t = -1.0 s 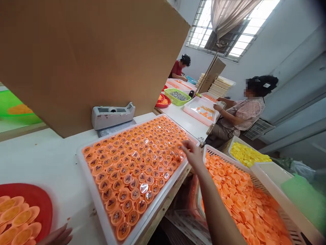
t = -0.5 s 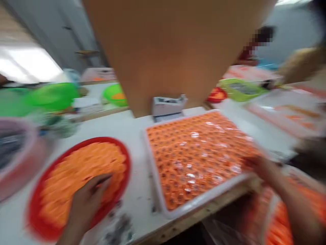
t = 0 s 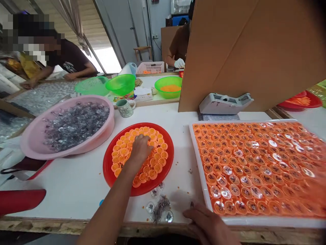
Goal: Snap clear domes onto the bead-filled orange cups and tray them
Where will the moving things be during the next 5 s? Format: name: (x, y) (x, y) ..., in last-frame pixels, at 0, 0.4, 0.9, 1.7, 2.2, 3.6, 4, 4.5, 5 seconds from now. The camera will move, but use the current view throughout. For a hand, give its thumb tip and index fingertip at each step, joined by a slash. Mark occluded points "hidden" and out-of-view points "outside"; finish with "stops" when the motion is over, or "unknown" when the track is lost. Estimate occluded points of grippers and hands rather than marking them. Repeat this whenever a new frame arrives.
bead-filled orange cup: hidden hidden (159, 191) (157, 187) (163, 190) (148, 180) (148, 181) (156, 183) (168, 189)
clear plastic dome with dark print: (192, 204) (192, 204) (177, 190) (171, 187) (169, 192) (161, 176) (160, 180) (169, 184) (170, 187)
left hand: (151, 144)/(151, 139) (152, 149)/(152, 147) (167, 193)/(168, 186) (163, 194)/(163, 183) (169, 196)/(170, 190) (152, 182)/(152, 174) (151, 183)/(154, 173) (158, 179)/(159, 174) (171, 192)/(176, 190)

